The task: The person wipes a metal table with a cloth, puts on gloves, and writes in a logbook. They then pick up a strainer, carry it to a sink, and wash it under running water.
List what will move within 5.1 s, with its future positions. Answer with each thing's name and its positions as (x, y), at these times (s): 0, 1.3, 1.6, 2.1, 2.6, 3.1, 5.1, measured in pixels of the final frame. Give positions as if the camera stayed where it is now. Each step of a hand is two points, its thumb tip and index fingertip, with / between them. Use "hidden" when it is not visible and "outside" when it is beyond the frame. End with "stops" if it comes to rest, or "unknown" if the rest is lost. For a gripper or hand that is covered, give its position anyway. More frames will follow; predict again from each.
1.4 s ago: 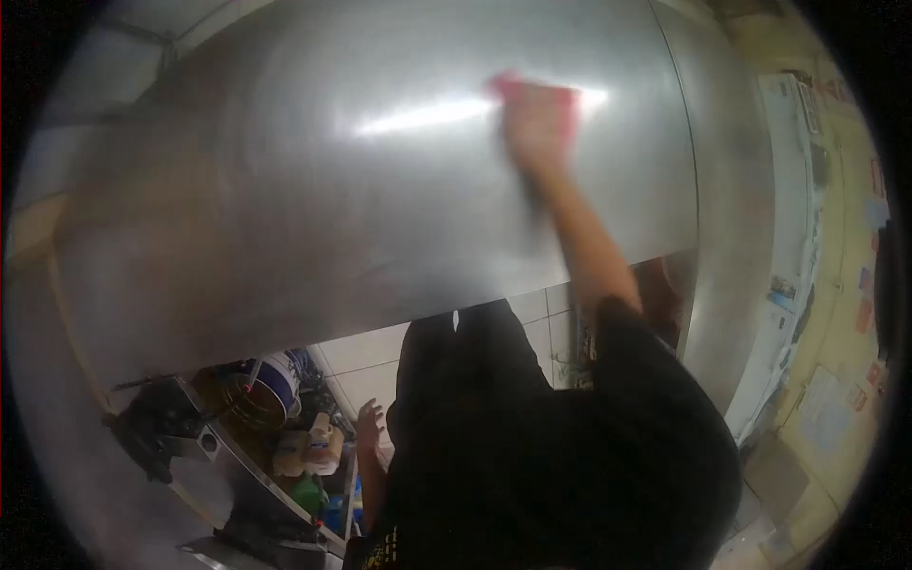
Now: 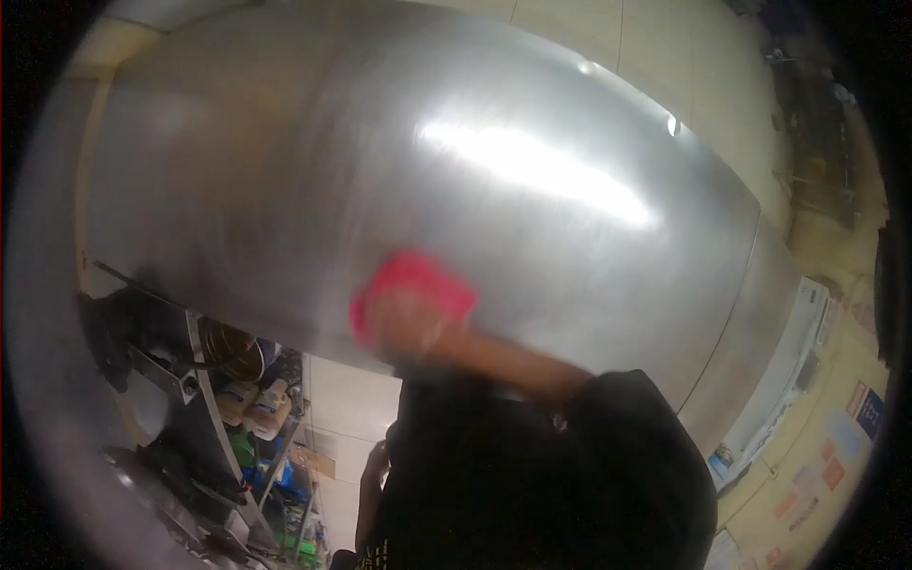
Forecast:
pink cleaning cloth: (413, 292) (351, 115) (391, 318) (243, 193) (387, 4) outside (235, 230)
left hand: (392, 443)/(394, 435) (302, 418)/(310, 413) (302, 397)/(311, 394) (301, 412)/(309, 409) (291, 404)/(298, 400) (281, 407)/(293, 407) (350, 458)/(355, 449)
right hand: (376, 289)/(377, 279) (339, 110)/(349, 108) (388, 327)/(387, 316) (238, 202)/(239, 197) (370, 22)/(394, 11) (262, 17)/(273, 5) (245, 224)/(240, 212)

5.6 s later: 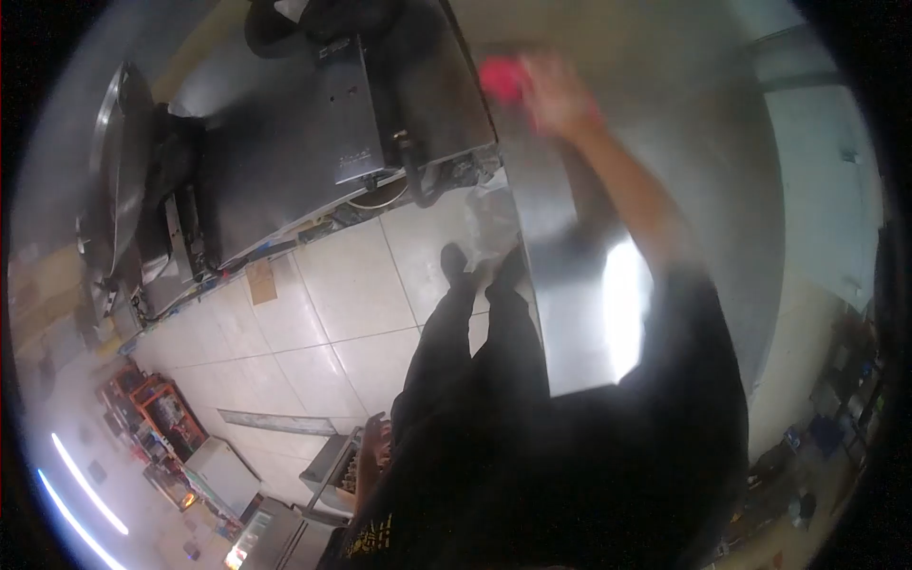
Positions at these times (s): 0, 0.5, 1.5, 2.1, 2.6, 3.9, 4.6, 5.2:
pink cleaning cloth: (524, 85) (536, 240) (348, 499) (285, 525) (329, 538) (468, 500) outside outside
left hand: (384, 421)/(389, 414) (387, 431)/(392, 424) (380, 399)/(383, 386) (283, 529)/(291, 530) (330, 536)/(334, 532) (343, 449)/(338, 419) outside outside
right hand: (523, 90)/(526, 67) (524, 249)/(526, 237) (352, 513)/(363, 505) (283, 530)/(295, 523) (337, 557)/(347, 549) (660, 534)/(671, 510) outside outside

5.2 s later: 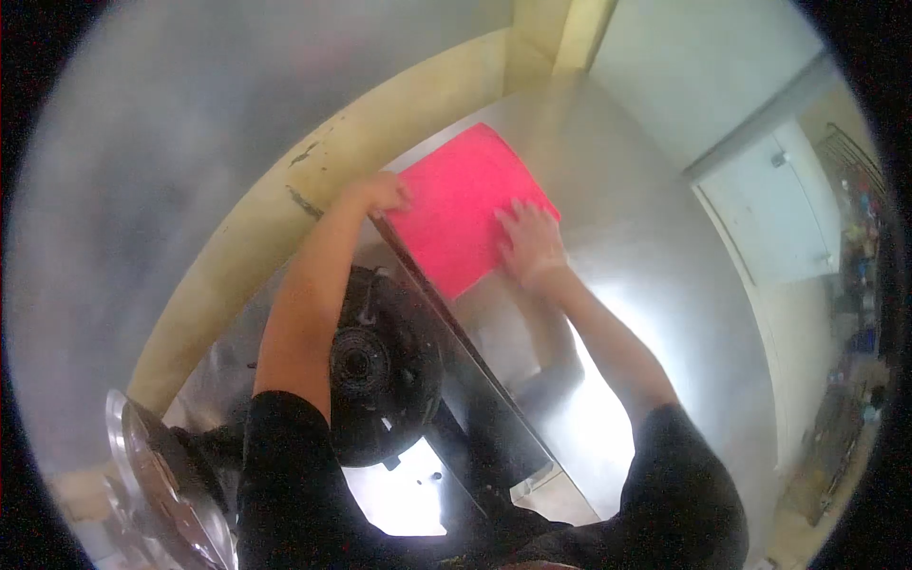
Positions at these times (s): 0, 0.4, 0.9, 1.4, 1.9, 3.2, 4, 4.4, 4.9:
pink cleaning cloth: (467, 204) (514, 237) hidden hidden hidden hidden hidden hidden hidden
left hand: (404, 204)/(400, 204) (574, 292)/(571, 255) outside outside outside outside outside outside outside
right hand: (507, 236)/(505, 204) (563, 487)/(562, 471) outside outside outside outside outside outside outside

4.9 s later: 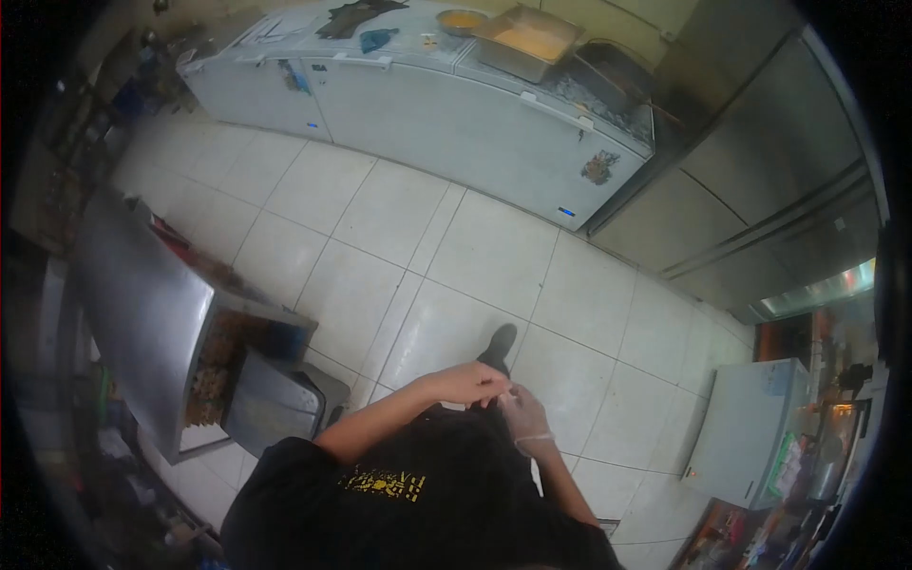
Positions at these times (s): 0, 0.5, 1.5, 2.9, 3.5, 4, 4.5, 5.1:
left hand: (508, 387)/(499, 399) (517, 177)/(518, 183) (404, 36)/(409, 42) (396, 18)/(389, 23) (409, 37)/(414, 34) (346, 48)/(345, 57) (268, 93)/(277, 100) (224, 61)/(224, 64)
right hand: (503, 403)/(509, 384) (554, 174)/(525, 188) (429, 9)/(413, 19) (430, 30)/(435, 30) (425, 33)/(434, 30) (401, 38)/(406, 44) (361, 83)/(366, 87) (301, 80)/(305, 80)

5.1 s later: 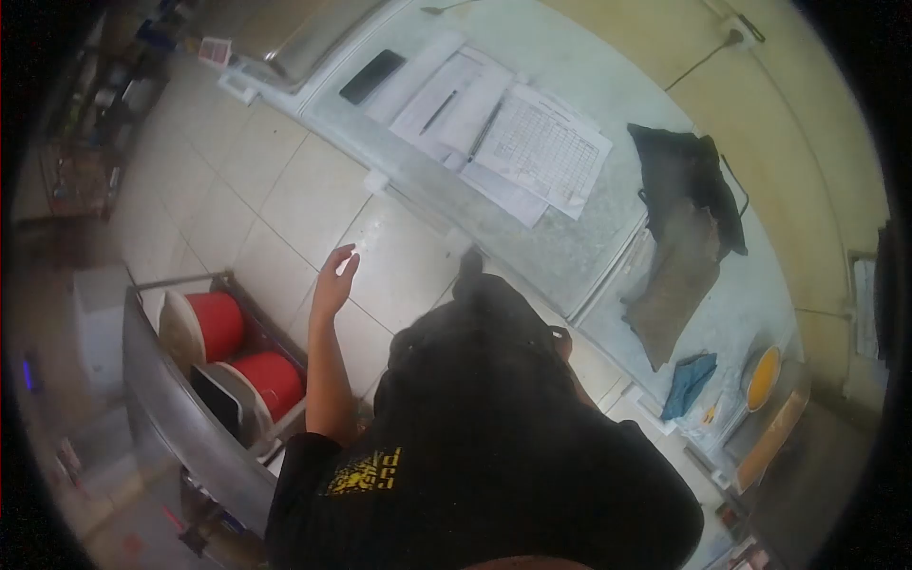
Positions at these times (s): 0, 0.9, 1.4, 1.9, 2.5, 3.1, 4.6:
black smartphone: (370, 77) (376, 66) (361, 53) (363, 56) (363, 56) (364, 56) (374, 69)
logbook with printed tables: (534, 145) (534, 145) (534, 145) (539, 134) (562, 131) (513, 87) (582, 140)
black pencil: (487, 127) (487, 127) (487, 127) (505, 131) (557, 161) (465, 109) (453, 127)
small white eraser: hidden hidden hidden (471, 79) (471, 79) (471, 79) (603, 155)
left hand: (357, 258)/(352, 247) (386, 71)/(380, 37) (384, 66)/(383, 37) (478, 118)/(472, 80) (458, 85)/(453, 69) (363, 78)/(354, 48) (575, 156)/(581, 134)
right hand: (545, 331)/(549, 330) (402, 327)/(406, 328) (442, 216)/(447, 229) (488, 130)/(507, 120) (556, 147)/(562, 136) (436, 104)/(437, 100) (602, 163)/(604, 159)

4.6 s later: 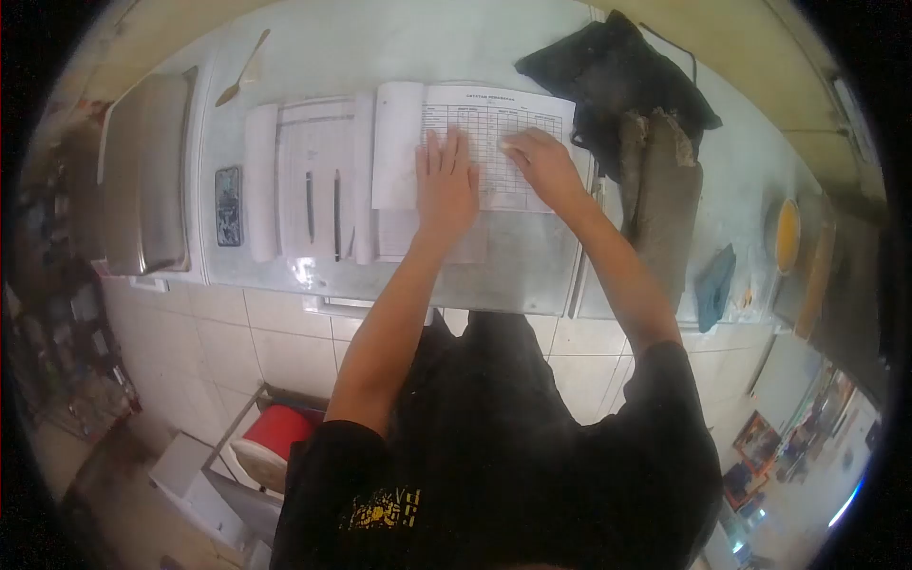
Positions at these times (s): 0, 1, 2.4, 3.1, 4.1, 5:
logbook with printed tables: (473, 148) (476, 148) (443, 146) (448, 147) (475, 145) (473, 145)
black pencil: (338, 215) (338, 215) (338, 215) (502, 249) (531, 188) (532, 187)
small white eraser: (509, 147) (496, 149) hidden (527, 110) stops
left hand: (477, 169)/(468, 136) (476, 166)/(467, 132) (335, 298)/(335, 298) (403, 224)/(415, 198) (460, 188)/(472, 171) (459, 190)/(471, 173)
right hand: (513, 154)/(513, 145) (507, 156)/(496, 147) (340, 218)/(354, 213) (491, 238)/(492, 215) (512, 150)/(507, 147) (494, 156)/(501, 160)

